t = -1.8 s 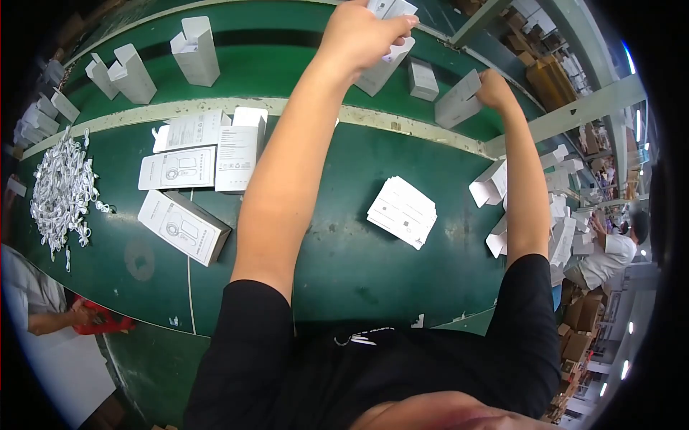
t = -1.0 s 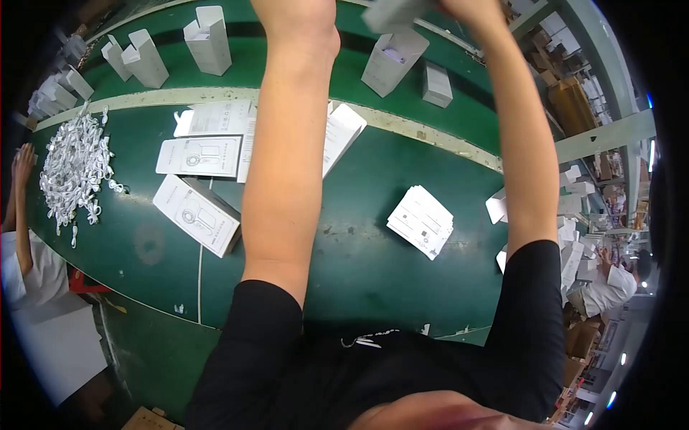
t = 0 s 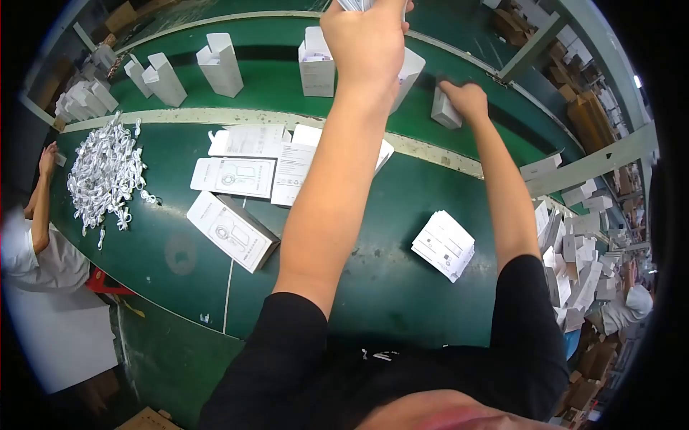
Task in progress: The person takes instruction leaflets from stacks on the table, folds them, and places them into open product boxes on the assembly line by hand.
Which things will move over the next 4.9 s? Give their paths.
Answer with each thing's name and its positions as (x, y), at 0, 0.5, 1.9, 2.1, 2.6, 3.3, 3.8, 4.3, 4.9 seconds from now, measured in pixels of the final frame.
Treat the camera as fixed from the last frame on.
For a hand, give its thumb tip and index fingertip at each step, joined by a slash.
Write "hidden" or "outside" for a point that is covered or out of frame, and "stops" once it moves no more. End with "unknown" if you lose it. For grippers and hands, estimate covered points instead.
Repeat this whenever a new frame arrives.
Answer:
handheld bunch of leaflets: (355, 4) (441, 21) (441, 50) (387, 23) (404, 41) (468, 94) (476, 95) (470, 85) (462, 99)
open white product box: (446, 107) (476, 111) (459, 94) stops
white instruction leaflet: hidden hidden (490, 83) (462, 88) hidden hidden hidden hidden hidden
white instruction leaflet: hidden hidden hidden hidden hidden hidden (515, 92) (505, 119) (520, 110)
left hand: outside (466, 38)/(457, 30) (456, 67)/(452, 70) (418, 28)/(418, 37) (431, 53)/(418, 54) (478, 110)/(476, 105) (493, 111)/(477, 98) (493, 84)/(482, 88) (479, 119)/(463, 107)
right hand: (441, 84)/(458, 95) (448, 107)/(494, 101) (508, 92)/(505, 87) (483, 88)/(480, 82) (422, 86)/(418, 79) (496, 116)/(508, 88) (520, 109)/(521, 97) (529, 121)/(520, 112) (540, 111)/(537, 108)

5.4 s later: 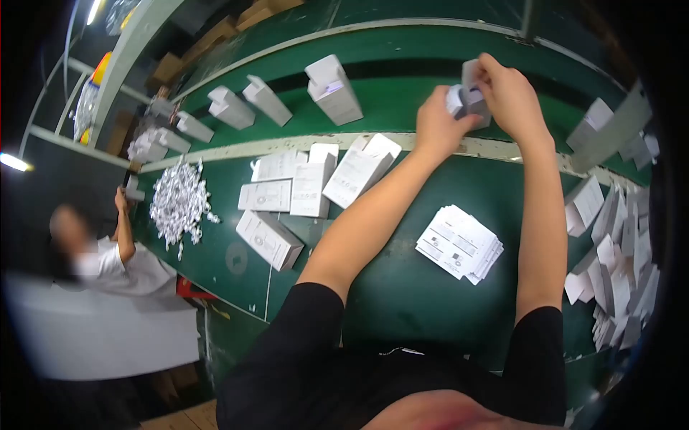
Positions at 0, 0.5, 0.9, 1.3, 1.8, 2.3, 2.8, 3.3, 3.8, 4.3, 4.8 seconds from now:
handheld bunch of leaflets: (454, 101) (445, 97) (406, 77) (440, 73) (422, 62) (435, 64) (478, 121) (483, 127) (487, 129) (489, 132) (475, 118)
white instruction leaflet: (472, 77) (459, 88) hidden hidden hidden hidden hidden hidden hidden hidden hidden
white instruction leaflet: hidden hidden hidden hidden (493, 57) (488, 39) (560, 92) (542, 89) (531, 88) (520, 82) hidden
left hand: (478, 121)/(455, 97) (463, 110)/(443, 93) (419, 71)/(413, 69) (460, 83)/(459, 71) (408, 32)/(437, 43) (470, 63)/(465, 64) (493, 123)/(489, 123) (496, 129)/(491, 128) (499, 128)/(491, 124) (502, 133)/(493, 131) (490, 119)/(484, 114)
right hand: (486, 79)/(481, 75) (472, 87)/(470, 78) (475, 68)/(471, 54) (465, 84)/(469, 56) (535, 67)/(513, 61) (532, 44)/(528, 45) (578, 81)/(576, 76) (560, 87)/(561, 84) (539, 71)/(556, 76) (527, 77)/(537, 77) (537, 48)/(536, 47)

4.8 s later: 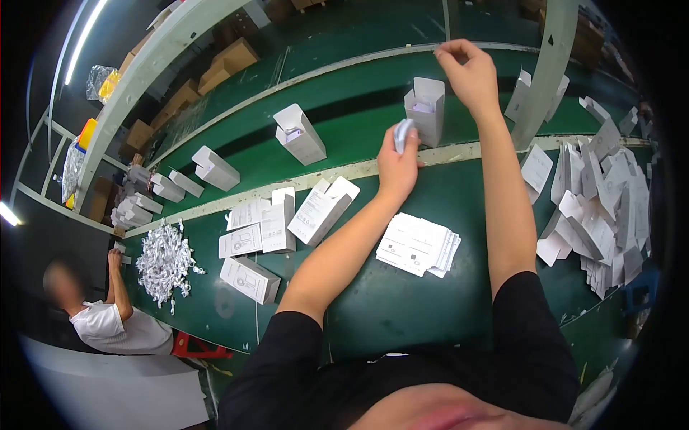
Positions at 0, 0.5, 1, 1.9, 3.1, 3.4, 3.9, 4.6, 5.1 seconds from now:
handheld bunch of leaflets: (404, 134) (373, 115) (350, 100) (433, 151) (436, 153) (436, 154) (437, 154) (437, 154) (400, 132)
white instruction leaflet: hidden hidden (410, 69) (486, 50) (467, 78) (464, 83) (451, 76) hidden hidden
left hand: (415, 131)/(412, 128) (398, 117)/(394, 110) (373, 95)/(372, 94) (443, 154)/(439, 155) (444, 158)/(438, 154) (444, 157)/(438, 154) (443, 160)/(437, 153) (444, 159)/(438, 156) (413, 133)/(414, 133)
right hand: (439, 54)/(441, 54) (393, 118)/(399, 97) (438, 55)/(418, 54) (509, 45)/(503, 39) (488, 82)/(484, 79) (475, 91)/(470, 83) (465, 74)/(457, 65) (448, 102)/(447, 98) (408, 133)/(411, 114)

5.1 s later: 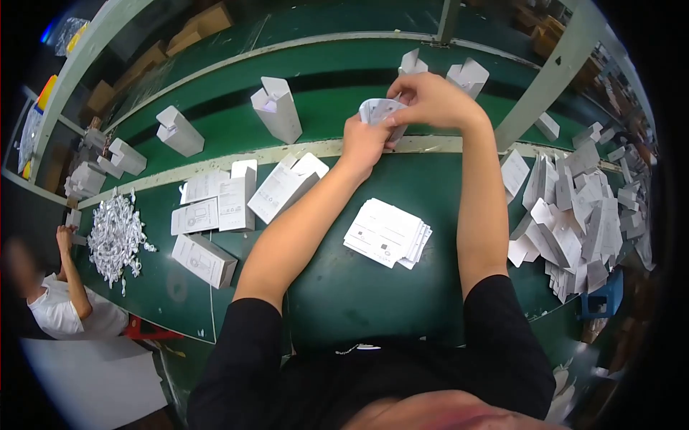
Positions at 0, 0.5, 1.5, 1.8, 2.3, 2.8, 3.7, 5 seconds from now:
handheld bunch of leaflets: (381, 113) (368, 114) (389, 118) (393, 119) (395, 119) (395, 120) (376, 113) (386, 116)
open white product box: (547, 126) (547, 126) (547, 126) (547, 126) (547, 126) (547, 126) (547, 126) (458, 100)
white instruction leaflet: hidden (406, 90) (439, 61) (427, 66) (412, 73) hidden hidden hidden
white instruction leaflet: hidden hidden hidden hidden hidden hidden (399, 76) (416, 117)
left hand: (396, 116)/(396, 117) (364, 92)/(381, 103) (402, 120)/(402, 119) (405, 122)/(404, 121) (406, 124)/(404, 123) (406, 125)/(404, 123) (395, 113)/(393, 114) (403, 117)/(397, 117)
right hand: (393, 116)/(398, 96) (430, 84)/(414, 85) (455, 47)/(456, 44) (441, 59)/(441, 54) (419, 67)/(420, 66) (406, 69)/(409, 66) (408, 70)/(404, 64) (450, 92)/(464, 77)

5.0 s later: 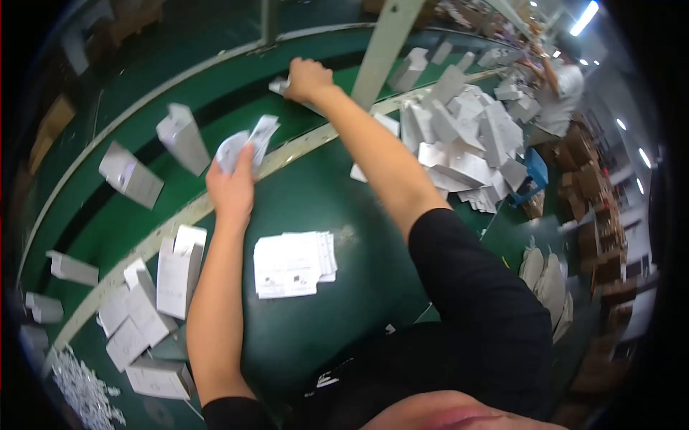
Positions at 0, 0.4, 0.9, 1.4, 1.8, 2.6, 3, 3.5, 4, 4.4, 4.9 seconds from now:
handheld bunch of leaflets: (234, 150) (224, 150) (229, 154) (217, 151) (214, 152) (208, 153) (207, 154) (207, 154) (217, 154) stops
open white product box: (299, 96) (243, 108) (210, 136) stops
white instruction leaflet: (263, 135) (247, 137) (250, 106) (227, 112) (212, 119) hidden hidden hidden hidden hidden hidden
left hand: (250, 143)/(246, 145) (234, 143)/(234, 143) (242, 145)/(233, 145) (238, 150)/(212, 149) (225, 154)/(206, 152) (223, 159)/(201, 155) (220, 156)/(203, 155) (222, 159)/(201, 155) (227, 156)/(209, 151) (229, 156)/(210, 149) (231, 154)/(215, 149)
right hand: (289, 91)/(298, 70) (232, 113)/(268, 67) (258, 97)/(258, 92) (232, 98)/(224, 96) (223, 113)/(220, 102) (489, 339)/(486, 292) (490, 311)/(484, 269) (501, 269)/(485, 236) (487, 294)/(485, 252) (395, 187)/(387, 206) (302, 35)/(313, 101)

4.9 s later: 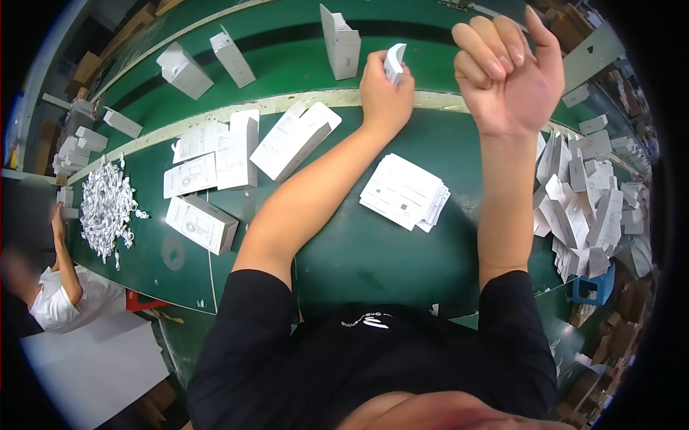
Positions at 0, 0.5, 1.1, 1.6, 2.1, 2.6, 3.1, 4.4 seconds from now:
handheld bunch of leaflets: (394, 62) (394, 62) (394, 63) (394, 62) (394, 63) (393, 63) (389, 47) outside
left hand: (406, 70)/(392, 57) (405, 69)/(392, 57) (405, 69)/(391, 57) (405, 69)/(390, 56) (404, 68)/(392, 56) (405, 66)/(391, 56) (404, 46)/(396, 44) outside
right hand: (537, 20)/(524, 71) (532, 17)/(523, 60) (481, 47)/outside (474, 54)/outside (477, 61)/outside (531, 24)/outside (571, 27)/(534, 20) (567, 31)/outside

